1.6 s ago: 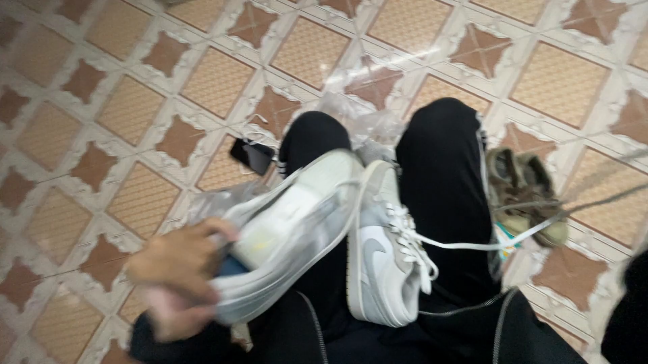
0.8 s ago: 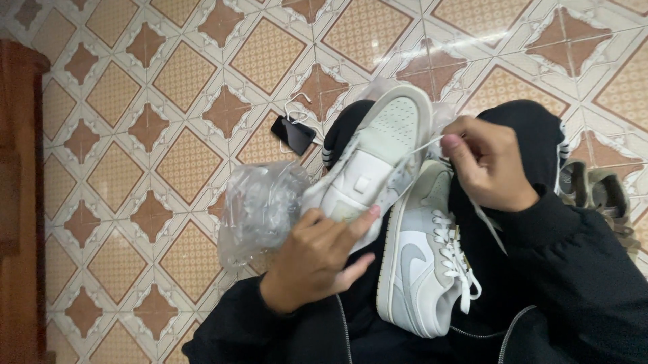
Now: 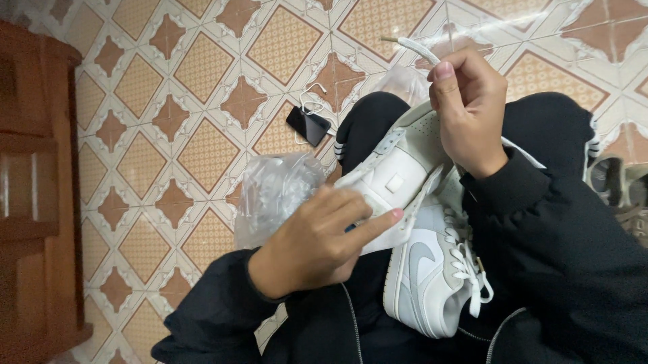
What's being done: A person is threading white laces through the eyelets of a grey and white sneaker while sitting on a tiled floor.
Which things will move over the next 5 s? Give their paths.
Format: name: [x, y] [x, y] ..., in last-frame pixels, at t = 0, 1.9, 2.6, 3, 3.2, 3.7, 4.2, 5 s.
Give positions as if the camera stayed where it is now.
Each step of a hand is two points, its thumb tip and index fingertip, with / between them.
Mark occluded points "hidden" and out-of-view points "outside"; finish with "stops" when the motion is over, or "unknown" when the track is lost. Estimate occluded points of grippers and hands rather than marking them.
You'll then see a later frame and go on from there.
grey and white sneaker, unlaced: [393, 177] [362, 250] [371, 210] [357, 211] [360, 181] [353, 177] [369, 171] [367, 168]
white shoelace: [430, 61] [299, 237] [371, 277] [362, 258] [382, 260] [355, 268] [389, 245] [368, 237]
left hand: [358, 231]/[398, 210] [335, 130]/[344, 117] [367, 172]/[358, 164] [366, 188]/[355, 171] [369, 190]/[338, 143] [339, 230]/[341, 225] [373, 195]/[371, 179] [380, 212]/[381, 189]

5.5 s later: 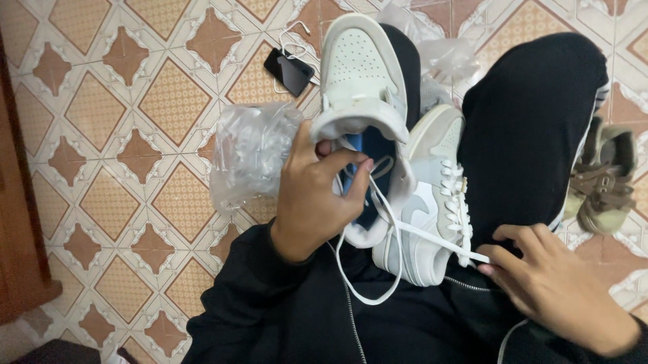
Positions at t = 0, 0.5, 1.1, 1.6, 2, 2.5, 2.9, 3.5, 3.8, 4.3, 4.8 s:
grey and white sneaker, unlaced: [362, 126] [365, 144] [365, 145] [367, 126] [358, 136] [366, 131] [379, 152] [328, 140] [349, 140] [340, 142] [363, 141]
white shoelace: [390, 222] [395, 221] [356, 238] [364, 262] [365, 193] [383, 198] [367, 185] [312, 176] [344, 168] [329, 169] [362, 190]
left hand: [366, 167]/[360, 160] [374, 175]/[368, 169] [359, 249]/[352, 168] [377, 243]/[369, 241] [360, 171]/[361, 165] [367, 200]/[383, 149] [346, 242]/[346, 163] [299, 210]/[299, 176] [322, 196]/[319, 159] [333, 186]/[283, 138] [371, 228]/[316, 131]
right hand: [487, 273]/[490, 255] [514, 286]/[487, 279] [370, 204]/[381, 191] [371, 179]/[365, 166] [408, 228]/[415, 181] [408, 285]/[401, 280] [374, 212]/[374, 202] [360, 272]/[356, 231] [352, 264]/[343, 210] [371, 228]/[368, 201] [421, 197]/[418, 133]

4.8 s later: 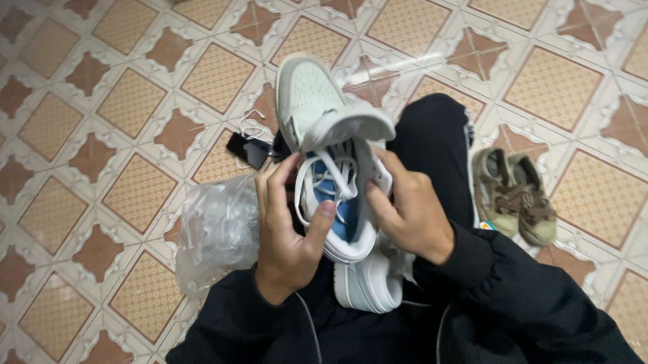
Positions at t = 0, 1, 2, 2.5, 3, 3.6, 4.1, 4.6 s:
grey and white sneaker, unlaced: [329, 157] [575, 147] [472, 139] hidden hidden hidden [455, 171] hidden
grey and white sneaker, laced: [369, 271] [369, 271] [337, 208] [328, 185] [318, 178] [321, 157] [314, 177] [324, 239]
white shoelace: [330, 182] [499, 169] hidden hidden hidden hidden hidden hidden
white shoelace with metal tips: hidden hidden [354, 208] [326, 178] [296, 173] [291, 151] [298, 177] [311, 248]
left hand: [336, 200]/[301, 152] [531, 311]/[542, 234] [344, 272]/[335, 263] [329, 254]/[313, 227] [309, 248]/[294, 237] [314, 201]/[296, 197] [334, 243]/[310, 234] [351, 307]/[325, 297]
right hand: [370, 190]/[363, 153] [573, 178]/[582, 133] [466, 169]/[476, 160] [485, 157]/[494, 148] [415, 144]/[412, 123] [313, 167]/[295, 140] [327, 202]/[312, 180] [338, 254]/[337, 218]

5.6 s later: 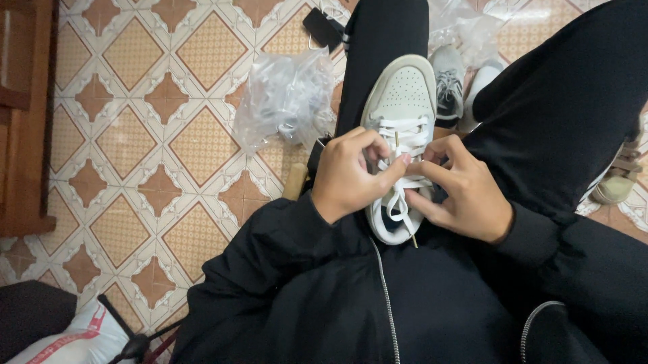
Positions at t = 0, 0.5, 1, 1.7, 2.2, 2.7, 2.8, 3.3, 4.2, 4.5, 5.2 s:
grey and white sneaker, laced: [401, 150] [401, 151] [403, 153] [410, 154] [413, 154] [402, 158] [405, 157] [412, 153] [412, 153] [417, 149] [418, 151]
white shoelace with metal tips: [401, 167] [399, 170] [396, 171] [399, 160] [424, 158] [363, 190] [385, 166] [410, 149] [427, 150] stops
left hand: [406, 162]/[383, 161] [398, 155]/[396, 154] [355, 140]/[365, 147] [365, 130]/[351, 101] [422, 196]/[387, 111] [391, 183]/[407, 154] [388, 169]/[399, 151] [353, 127]/[374, 134] [314, 111]/[284, 94] [428, 183]/[436, 162] [427, 183]/[419, 172]
right hand: [410, 191]/[409, 169] [409, 194]/[408, 171] [405, 194]/[409, 176] [420, 188]/[418, 173] [500, 160]/[478, 154] [363, 178]/[341, 150] [383, 150]/[386, 109] [458, 142]/[456, 141] outside/[644, 76] [495, 158]/[488, 138] [453, 169]/[452, 177]

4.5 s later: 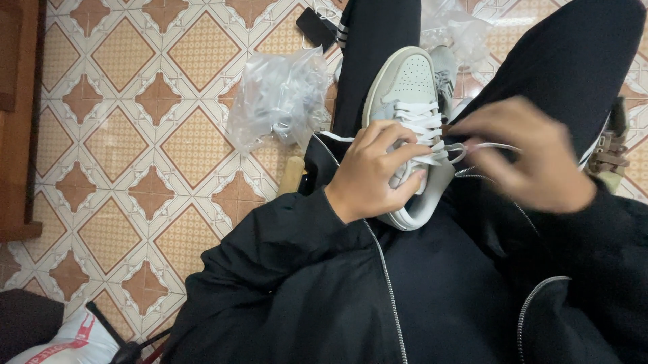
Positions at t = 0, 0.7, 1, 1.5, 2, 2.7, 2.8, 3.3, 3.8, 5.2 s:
white shoelace with metal tips: [423, 140] [420, 142] [423, 147] [413, 143] [408, 138] [412, 141] [409, 136] [411, 154] [409, 153] [423, 144]
left hand: [419, 170]/[426, 150] [418, 170]/[410, 160] [413, 162]/[407, 166] [418, 176]/[397, 175] [361, 142]/[359, 152] [358, 150]/[350, 159] [338, 137]/[328, 152] [388, 172]/[374, 175] [359, 158]/[353, 170] [387, 177]/[406, 144]
right hand: [482, 145]/[474, 125] [442, 158]/[442, 166] [475, 139]/[482, 147] [424, 168]/[433, 165] [493, 122]/[481, 141] [474, 148]/[489, 165] [505, 129]/[516, 149] [429, 174]/[443, 172] [453, 163]/[458, 174] [493, 102]/[488, 113]

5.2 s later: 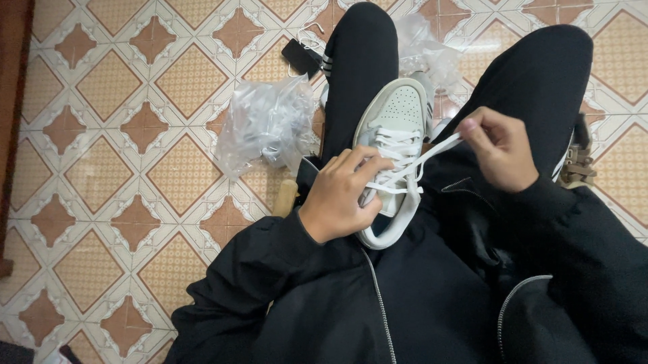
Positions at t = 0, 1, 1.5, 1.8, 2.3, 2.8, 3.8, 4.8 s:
white shoelace with metal tips: [405, 164] [391, 168] [395, 167] [393, 165] [388, 163] [391, 161] [395, 162] [390, 168]
left hand: [373, 196]/[389, 165] [373, 193]/[381, 178] [383, 188]/[384, 186] [370, 165]/[372, 168] [258, 118]/[277, 126] [348, 157]/[335, 128] [378, 206]/[397, 168] [373, 154]/[374, 169]
right hand: [464, 126]/[461, 135] [409, 201]/[411, 201] [428, 169]/[424, 166] [426, 173]/[424, 158] [412, 200]/[423, 153] [405, 201]/[413, 159] [408, 184]/[398, 180] [408, 181]/[402, 175]

